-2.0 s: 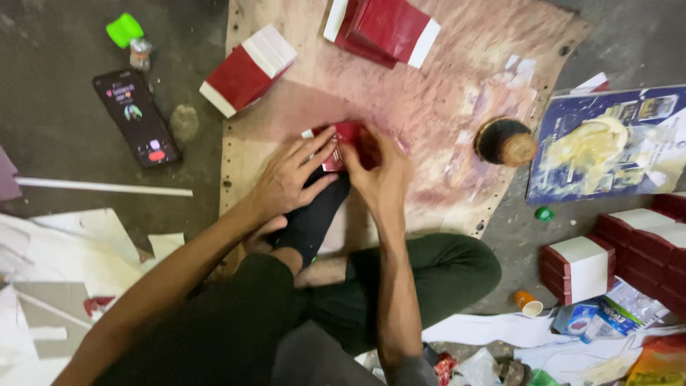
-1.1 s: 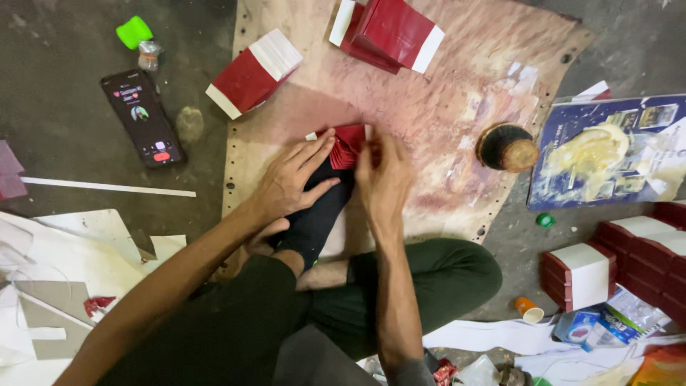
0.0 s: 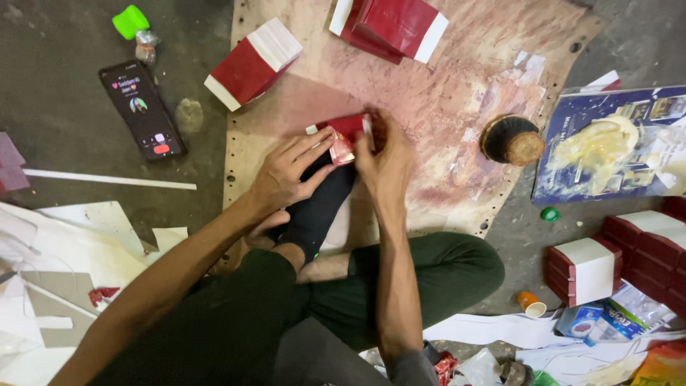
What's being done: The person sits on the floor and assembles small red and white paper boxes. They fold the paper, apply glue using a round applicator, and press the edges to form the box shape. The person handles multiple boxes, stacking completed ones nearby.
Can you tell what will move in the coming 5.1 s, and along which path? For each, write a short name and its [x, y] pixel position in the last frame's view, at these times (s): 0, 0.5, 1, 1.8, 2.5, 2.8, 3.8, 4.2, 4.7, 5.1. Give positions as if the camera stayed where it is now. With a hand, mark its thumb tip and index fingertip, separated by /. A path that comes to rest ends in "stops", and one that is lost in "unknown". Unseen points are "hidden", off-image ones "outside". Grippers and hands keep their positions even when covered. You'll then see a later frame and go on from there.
black smartphone: [141, 109] [141, 109] [141, 109] [141, 109] [141, 109] [141, 109] [125, 126] [72, 197] stops
stack of red and white paper box blanks: [345, 138] [345, 137] [351, 138] [375, 144] [377, 145] [376, 146] [381, 158] stops
left hand: [331, 168]/[331, 138] [330, 166]/[329, 137] [327, 164]/[327, 137] [364, 148]/[359, 116] [363, 146]/[348, 115] [367, 146]/[353, 113] [144, 118]/[45, 86] [78, 176]/outside [259, 68]/[242, 18] [269, 67]/[239, 16]
right hand: [360, 132]/[375, 107] [355, 135]/[374, 116] [339, 139]/[369, 115] [401, 159]/[423, 155] [401, 158]/[429, 144] [387, 164]/[403, 155] [427, 170]/[456, 159] [421, 169]/[445, 157] [405, 168]/[420, 158] [355, 167]/[365, 156]

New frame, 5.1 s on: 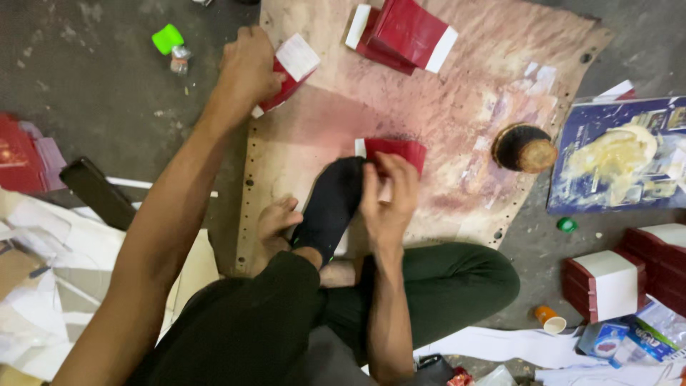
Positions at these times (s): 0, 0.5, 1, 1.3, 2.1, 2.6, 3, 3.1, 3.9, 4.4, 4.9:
stack of red and white paper box blanks: [287, 73] [284, 66] [327, 145] [349, 169] [376, 157] [390, 159] [382, 161] stops
left hand: [290, 75]/[265, 29] [284, 71]/[265, 37] [321, 148]/[310, 122] [343, 169]/[341, 149] [374, 153]/[395, 133] [350, 163]/[375, 149] [355, 180]/[371, 154] stops
right hand: [370, 168]/[379, 157] [321, 174]/[325, 160] [341, 164]/[345, 150] [357, 175]/[362, 174] [398, 186]/[417, 184] [431, 191]/[443, 174] [403, 163]/[420, 153] [406, 162]/[422, 153] [405, 156]/[413, 154] [404, 160]/[418, 150] [396, 158]/[417, 145]

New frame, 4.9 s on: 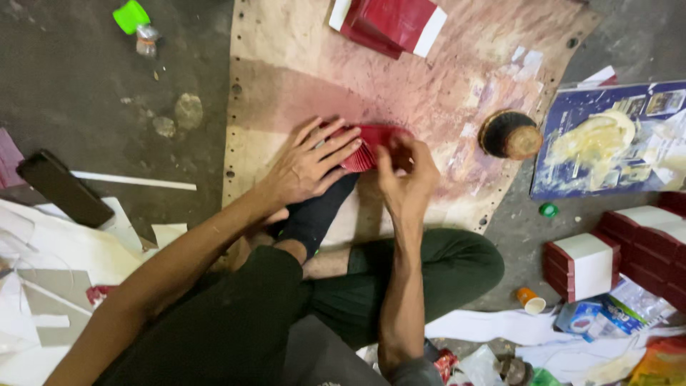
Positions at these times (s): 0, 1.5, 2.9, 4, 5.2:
stack of red and white paper box blanks: [368, 147] [364, 146] [356, 140] [348, 134] [349, 132]
left hand: [342, 175]/[358, 144] [344, 170]/[354, 136] [337, 163]/[346, 133] [330, 164]/[338, 133] [328, 162]/[331, 131]
right hand: [382, 146]/[403, 132] [377, 140]/[395, 123] [368, 137]/[389, 116] [365, 132]/[379, 115] [356, 132]/[378, 102]

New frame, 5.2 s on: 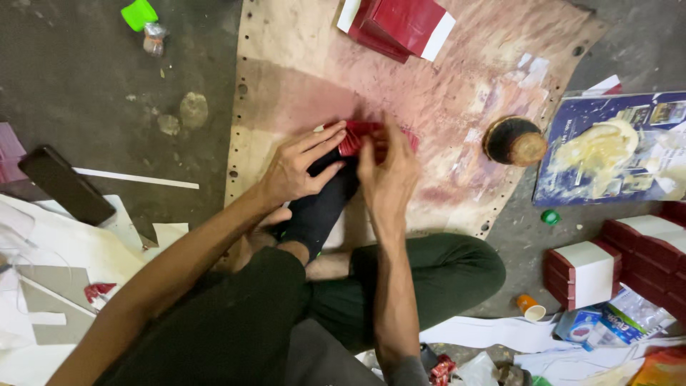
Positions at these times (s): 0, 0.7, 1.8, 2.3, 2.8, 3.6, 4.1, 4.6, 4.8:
stack of red and white paper box blanks: [359, 137] [360, 137] [362, 142] [368, 139] [371, 140] [367, 143] [371, 144] [377, 149] [367, 147]
left hand: [337, 167]/[342, 136] [337, 166]/[340, 135] [309, 125]/[302, 105] [301, 181]/[289, 149] [349, 205]/[342, 173] [376, 204]/[373, 166] [364, 116]/[362, 102] [369, 154]/[362, 120] [359, 150]/[361, 115]
right hand: [366, 138]/[390, 109] [364, 135]/[382, 113] [350, 140]/[370, 115] [358, 147]/[366, 134] [364, 156]/[365, 125] [361, 155]/[363, 132] [378, 161]/[415, 147] [405, 157]/[412, 151] [393, 152]/[410, 146]

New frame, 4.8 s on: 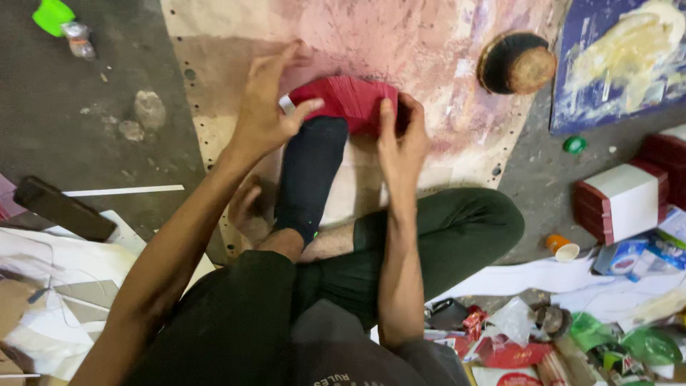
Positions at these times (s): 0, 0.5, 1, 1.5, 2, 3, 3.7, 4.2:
stack of red and white paper box blanks: [342, 103] [335, 121] [340, 121] [358, 109] [342, 100] [338, 104] [329, 97] [313, 106]
left hand: [333, 109]/[323, 66] [348, 123]/[359, 110] [347, 126]/[355, 110] [334, 141]/[356, 93] [343, 135]/[352, 59] [337, 110]/[330, 75] [325, 112]/[331, 89] [311, 127]/[301, 73]
right hand: [373, 103]/[393, 91] [365, 104]/[370, 78] [373, 112]/[375, 90] [431, 121]/[477, 96] [314, 109]/[373, 16] [336, 109]/[368, 67] [391, 139]/[367, 89] [331, 139]/[370, 76]

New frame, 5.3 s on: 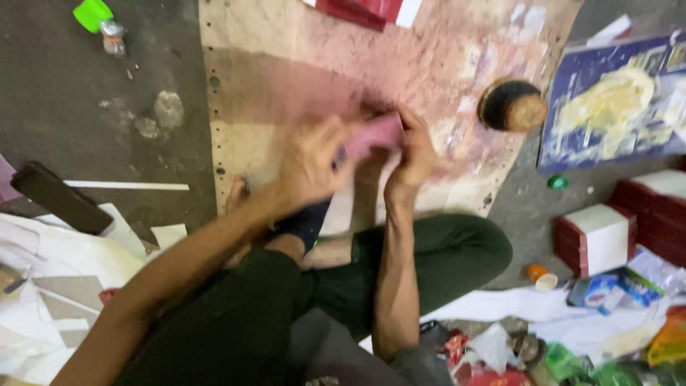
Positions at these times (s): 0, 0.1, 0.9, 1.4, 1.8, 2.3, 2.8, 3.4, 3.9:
stack of red and white paper box blanks: [370, 137] [380, 171] [362, 105] [373, 136] [373, 131] [363, 131] [378, 119] outside outside
left hand: [359, 151]/[359, 128] [367, 177]/[369, 155] [382, 111]/[362, 90] [361, 141]/[365, 125] [350, 142]/[365, 124] [345, 145]/[357, 134] [350, 138]/[360, 113] [398, 134]/[402, 108] [360, 158]/[375, 143]
right hand: [421, 132]/[406, 123] [470, 145]/[421, 153] [407, 73]/[394, 73] [393, 139]/[405, 117] [385, 123]/[414, 94] [418, 120]/[460, 94] [363, 142]/[385, 120] outside outside

